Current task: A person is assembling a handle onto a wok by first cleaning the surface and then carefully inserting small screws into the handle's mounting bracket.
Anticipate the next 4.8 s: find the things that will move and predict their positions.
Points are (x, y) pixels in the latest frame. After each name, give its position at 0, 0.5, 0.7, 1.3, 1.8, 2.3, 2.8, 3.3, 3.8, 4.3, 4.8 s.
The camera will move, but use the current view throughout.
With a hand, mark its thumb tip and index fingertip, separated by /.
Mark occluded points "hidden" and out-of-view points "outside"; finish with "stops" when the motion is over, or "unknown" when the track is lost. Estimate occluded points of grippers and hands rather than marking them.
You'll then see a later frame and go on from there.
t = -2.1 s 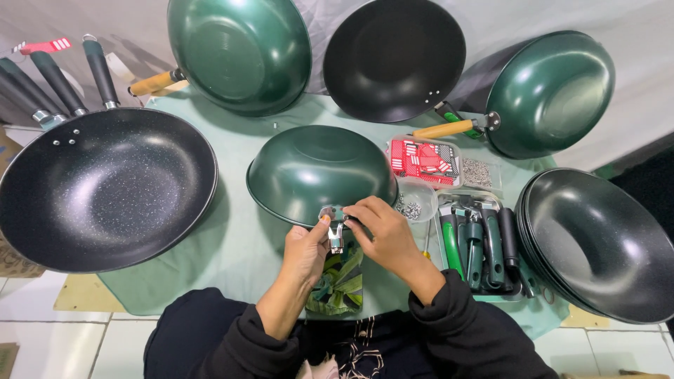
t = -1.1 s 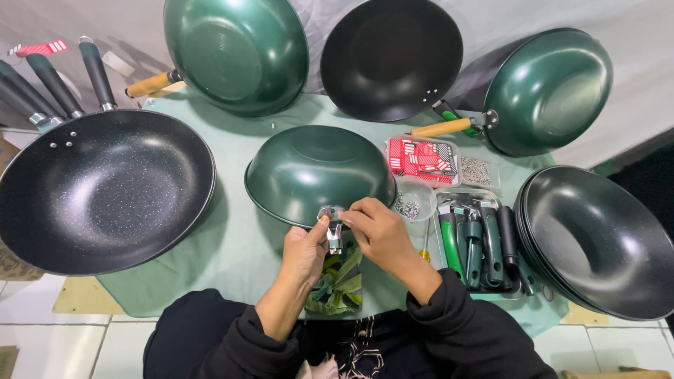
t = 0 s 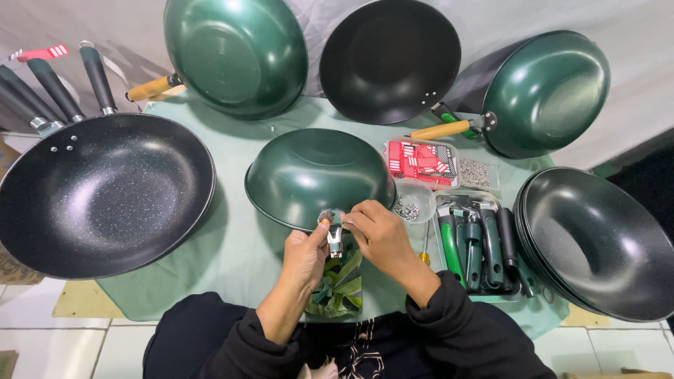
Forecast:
left hand: (328, 225)/(324, 218) (326, 226)/(323, 219) (327, 226)/(324, 220) (328, 224)/(323, 215) (327, 228)/(324, 219) (324, 228)/(320, 220) (325, 229)/(322, 221) (325, 225)/(322, 219) (323, 225)/(303, 240) (319, 227)/(315, 222) (320, 223)/(317, 222)
right hand: (344, 219)/(347, 224) (345, 220)/(343, 216) (346, 220)/(344, 223) (345, 218)/(348, 219) (345, 217)/(347, 225) (348, 214)/(347, 216) (343, 218)/(348, 224) (409, 170)/(408, 168) (406, 200)/(401, 199) (400, 191)/(399, 190) (375, 258)/(375, 253)

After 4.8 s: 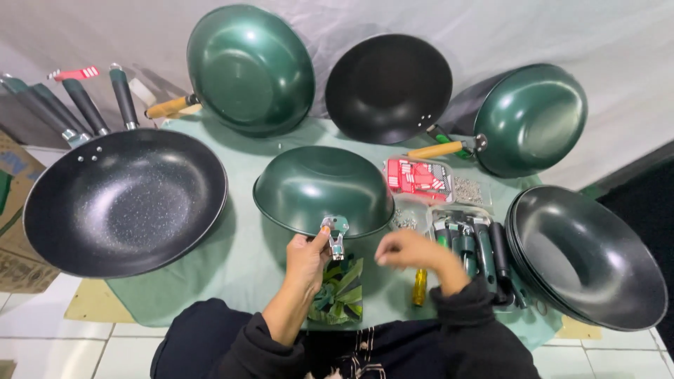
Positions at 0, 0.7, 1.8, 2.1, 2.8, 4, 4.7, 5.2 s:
metal handle mounting bracket: (336, 236) (334, 240) (333, 240) (334, 240) (333, 237) (330, 235) (329, 244) (330, 253)
left hand: (326, 229)/(323, 228) (324, 231)/(317, 234) (323, 232)/(315, 238) (324, 231)/(317, 236) (324, 228)/(316, 233) (323, 229)/(323, 228) (324, 235)/(323, 231) (323, 243)/(312, 252)
right hand: (378, 262)/(377, 257) (333, 223)/(327, 219) (336, 237)/(336, 220) (339, 233)/(337, 218) (338, 225)/(336, 211) (377, 246)/(375, 243) (419, 217)/(416, 214) (415, 223)/(414, 224)

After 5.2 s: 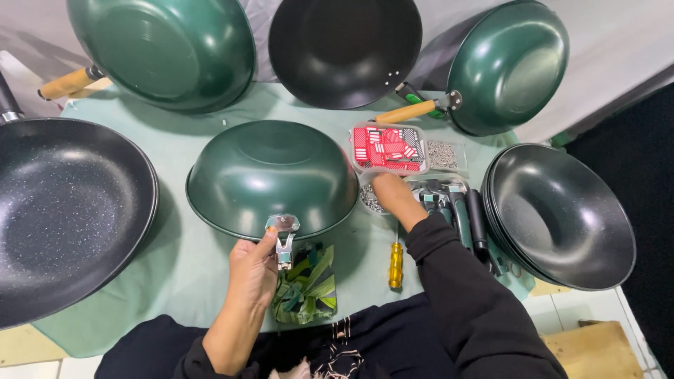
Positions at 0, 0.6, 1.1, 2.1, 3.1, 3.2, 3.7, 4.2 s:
metal handle mounting bracket: (283, 239) (288, 237) (301, 238) (299, 245) stops
left hand: (273, 229)/(263, 240) (274, 232)/(271, 228) (289, 234)/(286, 228) stops
right hand: (378, 189)/(377, 190) (383, 187)/(381, 184) (318, 202)/(316, 199) (290, 230)/(286, 234) (287, 230)/(292, 234) stops

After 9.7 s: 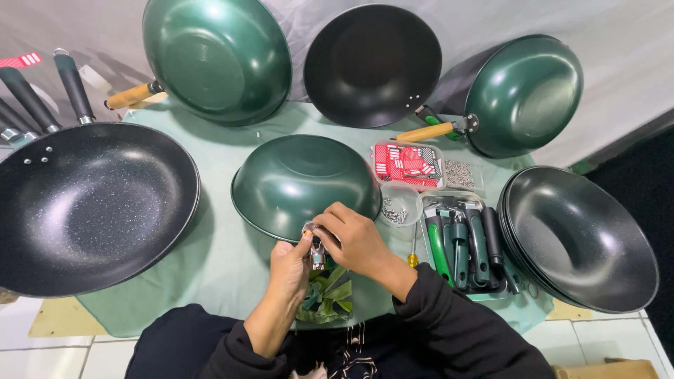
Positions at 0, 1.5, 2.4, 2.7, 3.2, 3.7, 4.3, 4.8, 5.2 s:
right hand: (317, 226)/(315, 227) (318, 223)/(324, 231) (401, 199)/(384, 194) (402, 200)/(390, 199) (404, 201)/(395, 191) (372, 247)/(368, 244) (307, 236)/(304, 229) (319, 243)/(319, 236) (310, 229)/(316, 221)

